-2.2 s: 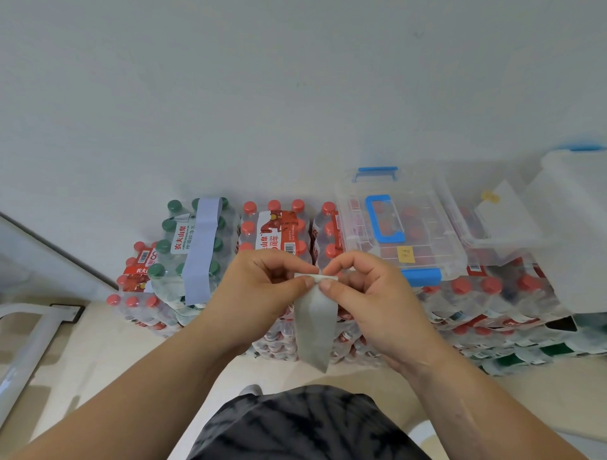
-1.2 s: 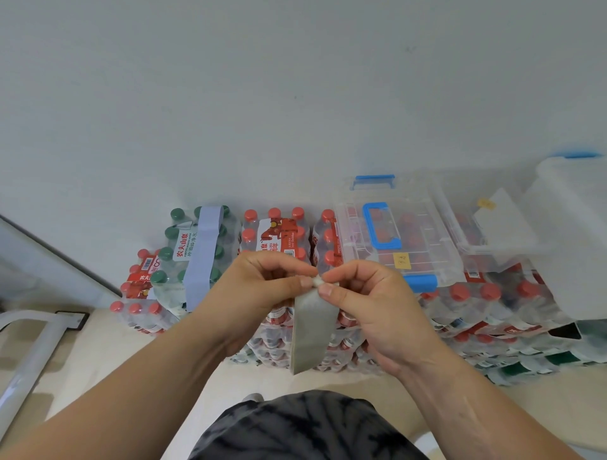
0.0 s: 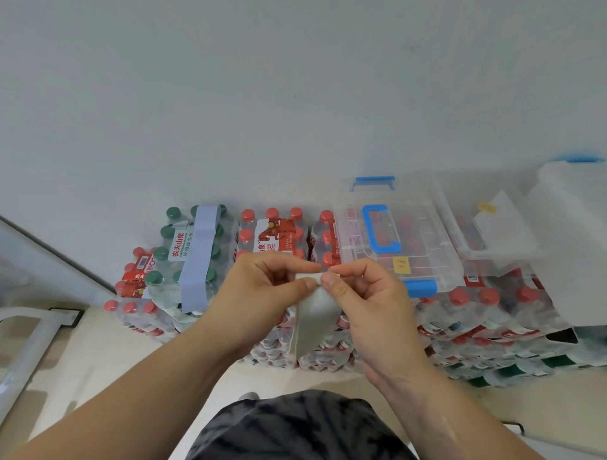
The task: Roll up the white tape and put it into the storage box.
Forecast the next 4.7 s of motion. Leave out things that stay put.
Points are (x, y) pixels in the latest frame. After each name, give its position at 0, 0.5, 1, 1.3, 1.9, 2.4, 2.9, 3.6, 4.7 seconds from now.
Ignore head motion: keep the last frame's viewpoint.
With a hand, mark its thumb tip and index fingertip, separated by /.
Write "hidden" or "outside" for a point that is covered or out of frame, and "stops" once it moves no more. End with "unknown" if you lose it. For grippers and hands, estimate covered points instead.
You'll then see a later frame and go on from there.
white tape: (315, 304) (320, 298) (311, 296) (311, 289) (310, 297) (319, 295) (318, 298) (324, 293) (329, 288)
left hand: (314, 281)/(323, 270) (308, 272)/(318, 262) (299, 257)/(308, 258) (295, 253)/(305, 258) (306, 274)/(305, 264) (313, 277)/(315, 258) (309, 276)/(313, 259) (313, 272)/(317, 259) (321, 272)/(326, 254)
right hand: (323, 274)/(327, 273) (320, 270)/(322, 266) (318, 282)/(326, 249) (318, 277)/(324, 257) (314, 278)/(321, 263) (327, 273)/(329, 257) (327, 274)/(335, 266) (330, 272)/(340, 266) (335, 273)/(338, 256)

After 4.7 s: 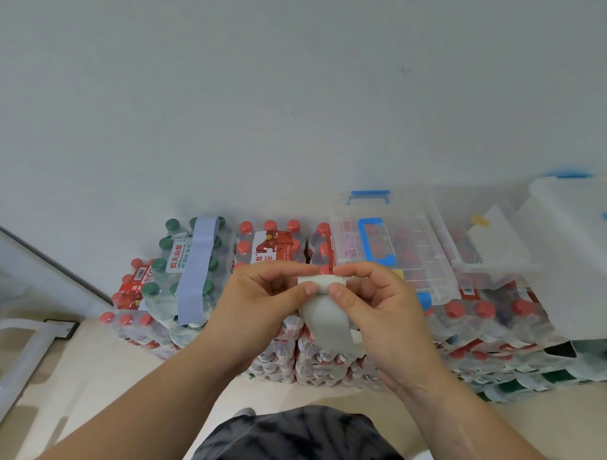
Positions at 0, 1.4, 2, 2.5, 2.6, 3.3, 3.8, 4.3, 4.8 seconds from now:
white tape: (323, 301) (205, 230) (154, 213) (158, 232) (157, 233) (154, 239) (157, 222) (153, 223) (164, 236)
left hand: (315, 285)/(320, 268) (199, 231)/(200, 208) (147, 210)/(162, 194) (141, 245)/(164, 208) (137, 245)/(166, 208) (132, 246)/(157, 223) (135, 228)/(153, 202) (128, 225)/(149, 199) (140, 244)/(157, 217)
right hand: (329, 286)/(333, 269) (215, 218)/(220, 215) (165, 206)/(158, 192) (167, 215)/(182, 202) (166, 217)/(177, 202) (163, 243)/(167, 243) (184, 222)/(181, 223) (180, 238)/(183, 238) (195, 240)/(185, 233)

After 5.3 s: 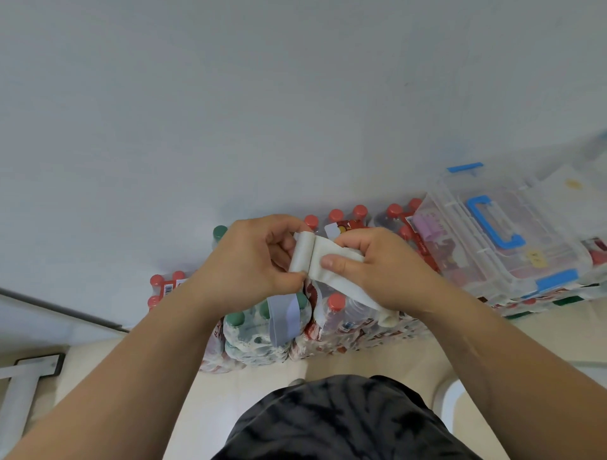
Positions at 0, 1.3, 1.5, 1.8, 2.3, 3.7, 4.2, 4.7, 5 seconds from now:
white tape: (314, 258) (333, 269) (336, 258) (326, 262) (328, 257) (339, 230) stops
left hand: (300, 276)/(313, 239) (327, 281)/(345, 234) (324, 254)/(330, 221) (319, 257)/(329, 235) (323, 240)/(324, 229) (326, 213)/(330, 196) (329, 222)/(331, 207) (332, 233)/(330, 212) (328, 217)/(331, 205)
right hand: (322, 258)/(332, 272) (329, 251)/(332, 268) (332, 240)/(332, 256) (331, 239)/(326, 241) (340, 240)/(343, 241) (362, 221)/(365, 227) (356, 227)/(364, 236) (352, 219)/(357, 225) (352, 221)/(360, 227)

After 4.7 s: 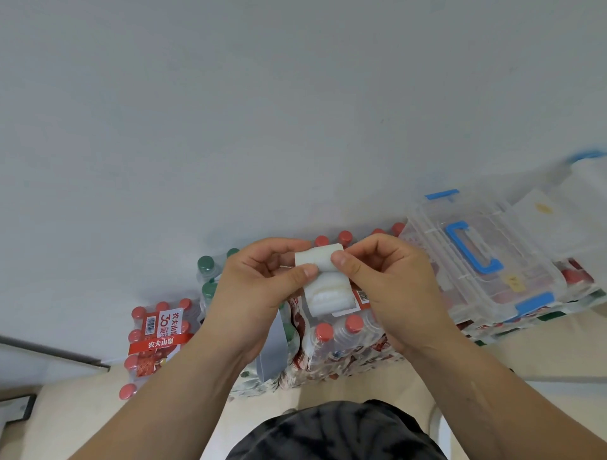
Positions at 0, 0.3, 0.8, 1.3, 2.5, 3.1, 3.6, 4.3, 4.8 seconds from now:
white tape: (322, 269) (321, 266) (320, 263) (313, 251) (405, 287) (605, 279) (604, 240) (585, 228) (566, 215)
left hand: (313, 270)/(311, 248) (309, 255)/(313, 241) (305, 256)/(307, 238) (306, 260)/(297, 249) (396, 287)/(398, 272) (606, 283)/(606, 261) outside (576, 226)/(604, 233) (564, 236)/(577, 231)
right hand: (334, 254)/(339, 260) (334, 256)/(341, 262) (331, 254)/(340, 265) (320, 259)/(328, 241) (416, 286)/(422, 279) outside outside (603, 217)/outside (572, 259)/(562, 266)

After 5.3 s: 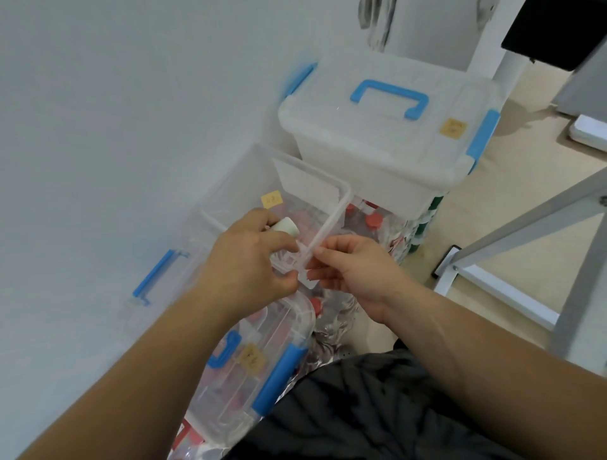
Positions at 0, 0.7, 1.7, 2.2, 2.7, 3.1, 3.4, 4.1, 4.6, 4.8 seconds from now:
white tape: (284, 230) (282, 232) (244, 203) (226, 183) (188, 159) (141, 165) (103, 159) (134, 271) (117, 345) (155, 336)
clear plastic lid with yellow sticker: (273, 204) (273, 200) (265, 193) (263, 190) (245, 159) (218, 161) (193, 148) (211, 236) (210, 311) (218, 311)
left hand: (295, 279)/(296, 252) (285, 258)/(286, 252) (261, 226)/(259, 214) (244, 207)/(244, 197) (211, 181)/(215, 174) (167, 194)/(172, 180) (133, 183)/(142, 171) (166, 295)/(169, 276) (129, 359)/(148, 340) (150, 342)/(165, 326)
right hand: (315, 250)/(308, 259) (315, 248)/(309, 260) (307, 247)/(296, 258) (303, 250)/(296, 259) (304, 249)/(301, 257) (307, 249)/(303, 258) (306, 252)/(298, 257) (300, 173)/(298, 208) (263, 288)/(275, 290) (250, 296)/(269, 293)

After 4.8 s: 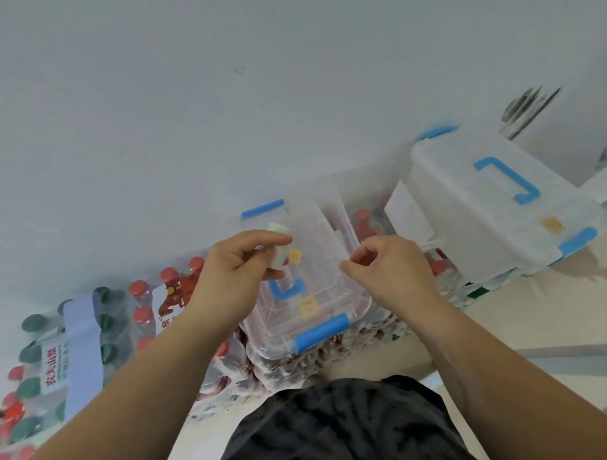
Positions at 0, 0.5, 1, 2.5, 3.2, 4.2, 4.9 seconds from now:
white tape: (277, 244) (322, 218) (371, 205) (338, 222) hidden hidden (344, 213)
clear plastic lid with yellow sticker: (297, 259) (297, 259) (297, 259) (297, 259) (293, 258) (297, 246) (369, 200)
left hand: (268, 247)/(291, 240) (315, 225)/(303, 212) (357, 211)/(344, 182) (358, 229)/(336, 196) (264, 255)/(232, 226) (261, 253)/(235, 230) (356, 228)/(317, 192)
right hand: (339, 259)/(352, 266) (326, 219)/(332, 223) (371, 202)/(378, 207) (342, 208)/(347, 216) (316, 236)/(330, 226) (337, 214)/(334, 208) (412, 173)/(402, 171)

